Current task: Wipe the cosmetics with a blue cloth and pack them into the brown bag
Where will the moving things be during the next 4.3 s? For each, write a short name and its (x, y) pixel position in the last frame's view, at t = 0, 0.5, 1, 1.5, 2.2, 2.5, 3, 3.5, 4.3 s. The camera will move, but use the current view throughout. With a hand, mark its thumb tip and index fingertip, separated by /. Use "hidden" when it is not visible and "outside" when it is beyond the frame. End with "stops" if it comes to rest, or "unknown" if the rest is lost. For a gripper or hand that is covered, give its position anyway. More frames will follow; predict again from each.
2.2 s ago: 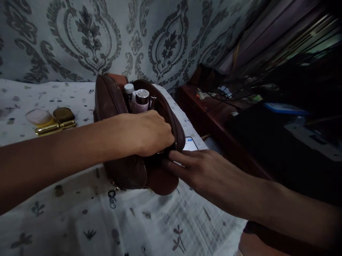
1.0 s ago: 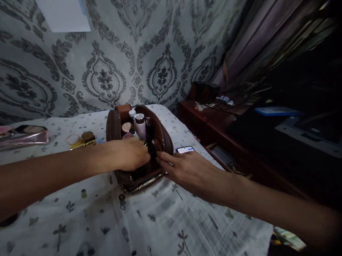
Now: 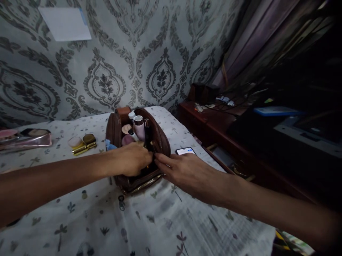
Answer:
blue cloth: (110, 146) hidden hidden hidden (131, 148) (133, 146) (121, 152) (98, 163) hidden
brown leather cosmetics bag: (137, 151) (137, 152) (135, 153) (135, 151) (136, 151) (137, 152) (137, 151) (127, 152) (132, 152)
left hand: (139, 164)/(143, 164) (135, 151)/(135, 148) (130, 142)/(132, 144) (130, 143)/(134, 144) (137, 133)/(136, 131) (138, 129)/(137, 130) (137, 129)/(136, 130) (92, 160)/(104, 156) (78, 198)/(90, 192)
right hand: (175, 174)/(162, 171) (174, 167)/(161, 166) (149, 146)/(155, 148) (150, 147)/(155, 150) (148, 132)/(150, 134) (148, 133)/(151, 134) (149, 135)/(152, 138) (154, 152)/(157, 158) (145, 136)/(144, 134)

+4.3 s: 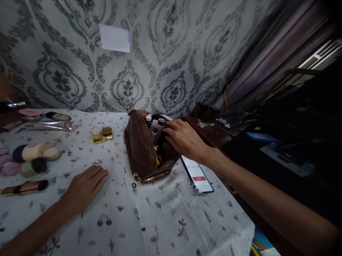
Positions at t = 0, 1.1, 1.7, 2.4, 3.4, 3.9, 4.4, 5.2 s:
blue cloth: hidden hidden hidden outside (15, 155) hidden hidden (6, 163)
shiny silver-pink tube: (49, 125) (49, 125) (49, 125) (49, 125) (49, 125) hidden hidden (71, 130)
left hand: (104, 177)/(109, 175) (73, 160)/(77, 162) outside/(9, 147) outside/(3, 148) (15, 135)/(26, 126) unknown
right hand: (166, 136)/(163, 135) (90, 177)/(88, 174) (92, 178)/(89, 180) (92, 179)/(88, 182) stops

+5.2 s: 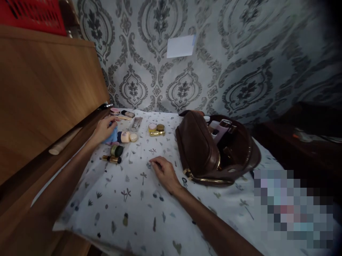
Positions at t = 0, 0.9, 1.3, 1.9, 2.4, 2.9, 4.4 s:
blue cloth: (111, 137) (109, 153) (108, 161) (120, 172) (134, 184) (164, 177) (157, 177)
pink and white tube: (112, 143) (112, 143) (116, 145) (131, 151) (148, 158) (169, 167) (165, 168)
round green jar: (116, 150) (132, 149) stops
left hand: (117, 123)/(120, 122) (132, 156)/(134, 148) (116, 144)/(117, 144) unknown
right hand: (153, 163)/(149, 164) (153, 163)/(149, 165) (152, 167)/(148, 167) (152, 170)/(149, 169) (152, 171)/(155, 153) (165, 170)/(166, 168) (166, 174)/(167, 165)

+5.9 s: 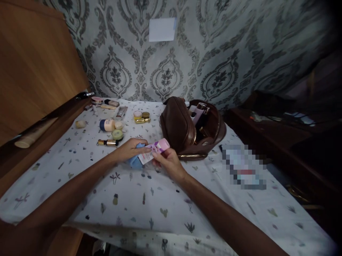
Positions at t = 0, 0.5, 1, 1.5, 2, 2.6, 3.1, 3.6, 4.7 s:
blue cloth: (136, 159) (157, 147) (144, 153) (146, 157) (135, 158) (138, 159) (137, 160) (134, 158) (146, 144)
pink and white tube: (154, 151) (160, 154) (159, 161) (156, 152) (155, 148) (154, 149) (156, 156) (152, 155) (152, 153)
left hand: (151, 147)/(145, 150) (158, 157)/(162, 138) (151, 145)/(157, 135) (149, 139)/(144, 147) (145, 137)/(148, 135) (150, 144)/(150, 143) (147, 147)/(150, 142) (147, 143)/(147, 143) (148, 141)/(148, 140)
right hand: (153, 150)/(154, 153) (162, 141)/(154, 145) (153, 153)/(150, 157) (154, 162)/(150, 148) (151, 151)/(154, 150) (150, 152)/(154, 150) (155, 147)/(152, 155) (148, 155)/(145, 153) (152, 151)/(150, 149)

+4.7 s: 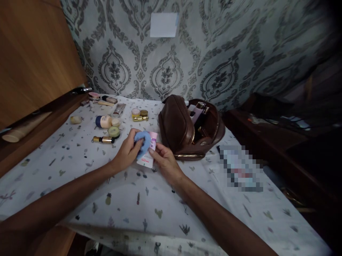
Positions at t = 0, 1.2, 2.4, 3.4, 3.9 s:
blue cloth: (142, 142) (133, 141) (137, 142) (170, 164) (170, 163)
pink and white tube: (149, 151) (146, 147) (152, 145) (221, 112) (206, 113)
left hand: (144, 139)/(145, 138) (137, 145)/(138, 140) (144, 148)/(141, 148) (175, 171)/(171, 169) (175, 171)/(176, 170)
right hand: (149, 149)/(147, 147) (156, 142)/(157, 143) (157, 141)/(160, 139) (226, 104)/(226, 104) (203, 113)/(205, 112)

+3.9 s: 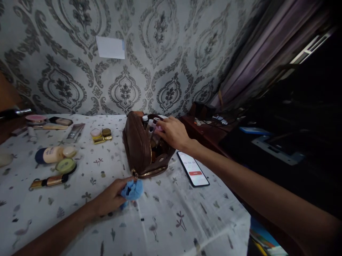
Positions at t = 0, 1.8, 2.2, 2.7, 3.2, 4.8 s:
right hand: (156, 130)/(159, 128) (158, 130)/(159, 127) (156, 131)/(157, 130) (151, 126)/(147, 125) (153, 126)/(150, 126) (142, 137)/(137, 134)

